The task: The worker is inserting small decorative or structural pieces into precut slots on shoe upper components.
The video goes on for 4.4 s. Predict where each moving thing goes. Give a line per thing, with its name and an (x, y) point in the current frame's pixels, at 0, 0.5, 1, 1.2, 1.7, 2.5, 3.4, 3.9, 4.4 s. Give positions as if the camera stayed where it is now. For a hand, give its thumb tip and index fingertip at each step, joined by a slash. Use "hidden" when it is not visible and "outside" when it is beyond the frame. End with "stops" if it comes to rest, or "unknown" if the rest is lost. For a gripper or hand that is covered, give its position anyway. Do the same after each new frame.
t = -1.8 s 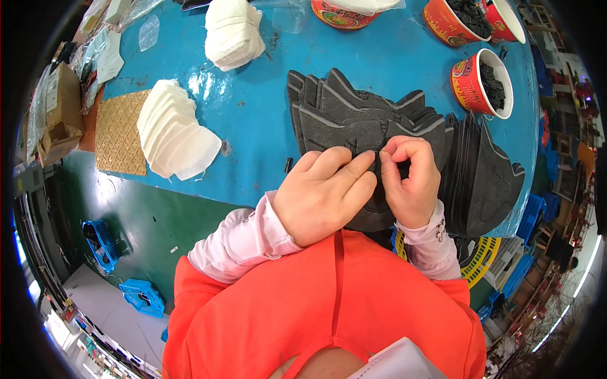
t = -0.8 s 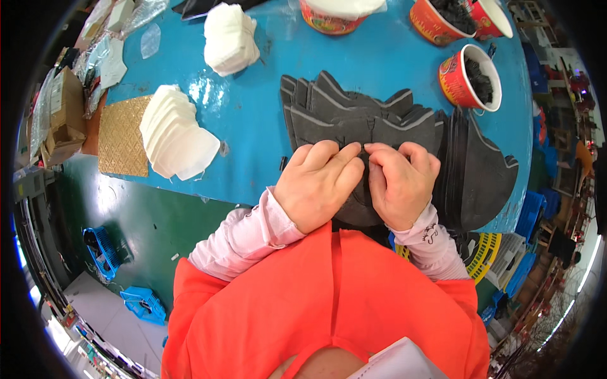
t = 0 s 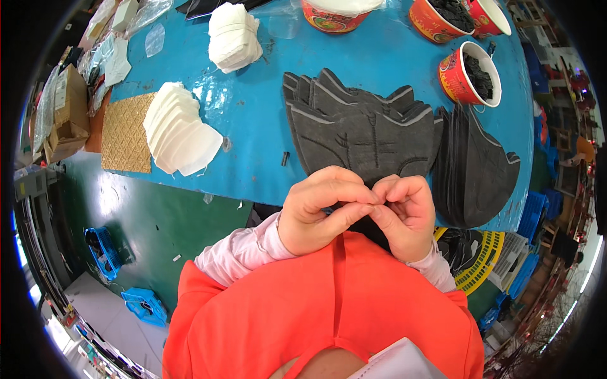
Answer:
small block of black strips: (285, 158) (285, 158) (285, 158) (285, 158) (285, 158) (285, 158) (341, 179) (373, 191) hidden
left hand: (362, 209)/(369, 201) (361, 197)/(367, 188) (338, 197)/(354, 181) (344, 188)/(356, 171) (344, 182)/(354, 169) (262, 140)/(260, 120) (283, 162)/(286, 149) (357, 190)/(369, 182) (372, 210)/(379, 205)
right hand: (369, 209)/(391, 193) (374, 198)/(397, 186) (378, 155)/(391, 151) (378, 154)/(388, 150) (386, 177)/(384, 167) (404, 176)/(419, 174) (403, 177)/(414, 176) (369, 203)/(389, 189) (378, 209)/(399, 204)

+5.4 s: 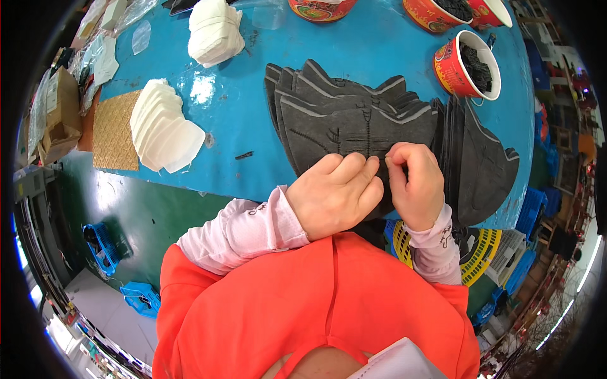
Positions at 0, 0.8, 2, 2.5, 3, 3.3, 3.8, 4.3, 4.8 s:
left hand: (353, 194)/(368, 181) (351, 220)/(358, 217) (327, 199)/(344, 190) (334, 197)/(348, 183) (334, 191)/(343, 183) stops
right hand: (389, 163)/(394, 161) (359, 208)/(376, 205) (384, 165)/(393, 159) (373, 163)/(373, 159) (377, 177)/(373, 171) (376, 176)/(375, 170) (376, 175)/(374, 168) (387, 168)/(402, 159) (370, 163)/(382, 160)

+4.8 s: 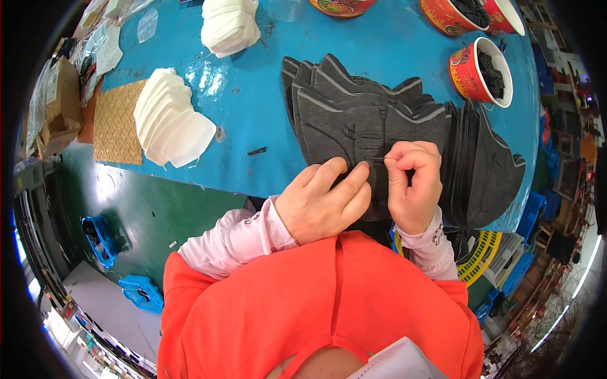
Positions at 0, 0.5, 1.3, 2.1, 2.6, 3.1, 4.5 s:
left hand: (345, 191)/(357, 185) (345, 190)/(355, 184) (345, 188)/(353, 181) (343, 191)/(352, 184) (349, 189)/(363, 179) (350, 186)/(361, 174) (380, 191)/(386, 180)
right hand: (383, 162)/(397, 160) (379, 160)/(386, 158) (406, 170)/(411, 166) (413, 173)/(424, 175) (394, 176)/(399, 169) (395, 170)/(396, 162) (486, 209)/(512, 213)

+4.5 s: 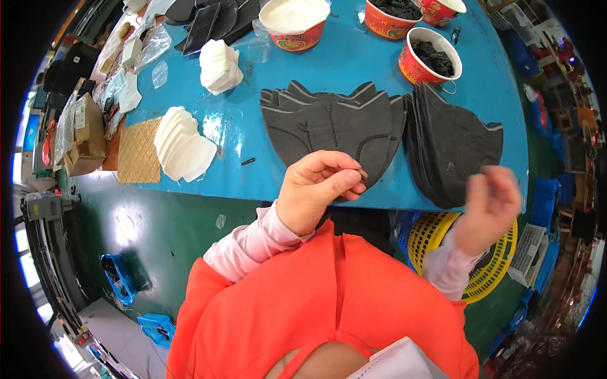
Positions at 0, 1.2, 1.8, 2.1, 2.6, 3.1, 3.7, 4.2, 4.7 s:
left hand: (347, 175)/(350, 164) (325, 185)/(338, 171) (328, 181)/(339, 165) (336, 181)/(345, 162) (335, 172)/(344, 159) (333, 191)/(337, 179) (312, 176)/(317, 161) (317, 185)/(326, 166) (317, 180)/(325, 163)
right hand: (465, 177)/(492, 170) (364, 147)/(372, 140) (364, 145)/(372, 142) (365, 144)/(369, 140) (377, 156)/(364, 140) (343, 191)/(358, 176) (359, 154)/(368, 148) (349, 155)/(345, 145) (362, 164)/(341, 145)

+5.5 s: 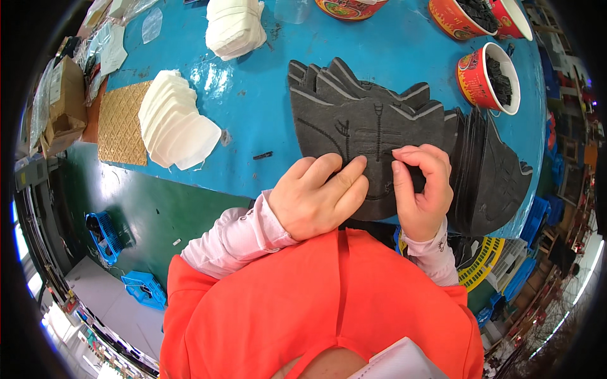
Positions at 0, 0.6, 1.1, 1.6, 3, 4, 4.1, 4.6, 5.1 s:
narrow bunch of black strips: (263, 154) (263, 154) (263, 154) (263, 154) (375, 204) hidden hidden hidden hidden
left hand: (340, 188)/(356, 180) (347, 186)/(356, 173) (344, 185)/(356, 171) (337, 170)/(355, 158) (362, 210)/(365, 199) (350, 187)/(362, 186) (350, 187)/(362, 184) (365, 178)/(380, 163) (363, 199)/(380, 194)
right hand: (394, 164)/(402, 156) (377, 167)/(382, 158) (372, 175)/(378, 166) (382, 170)/(389, 164) (377, 211)/(397, 204) (401, 148)/(413, 149) (401, 148)/(412, 149) (414, 155)/(417, 146) (399, 180)/(411, 180)

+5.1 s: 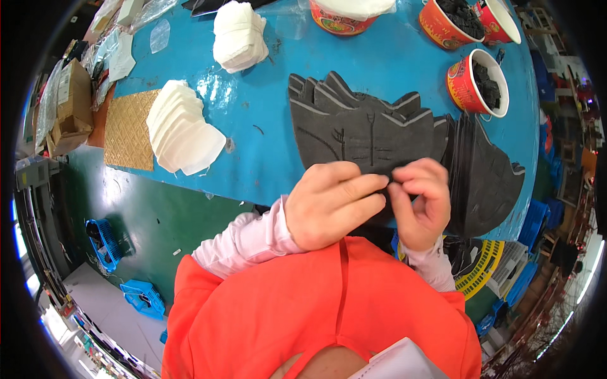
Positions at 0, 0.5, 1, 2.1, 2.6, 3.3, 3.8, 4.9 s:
narrow bunch of black strips: hidden hidden (374, 195) hidden hidden hidden hidden (363, 208)
left hand: (359, 202)/(374, 195) (358, 202)/(365, 193) (362, 198)/(366, 187) (353, 178)/(364, 174) (353, 176)/(366, 170) (360, 174)/(372, 164) (363, 174)/(370, 165) (349, 213)/(356, 206)
right hand: (392, 184)/(404, 182) (370, 208)/(389, 196) (372, 199)/(392, 193) (393, 146)/(406, 145) (393, 150)/(408, 148) (393, 145)/(404, 143) (391, 139)/(403, 131) (369, 215)/(387, 193)

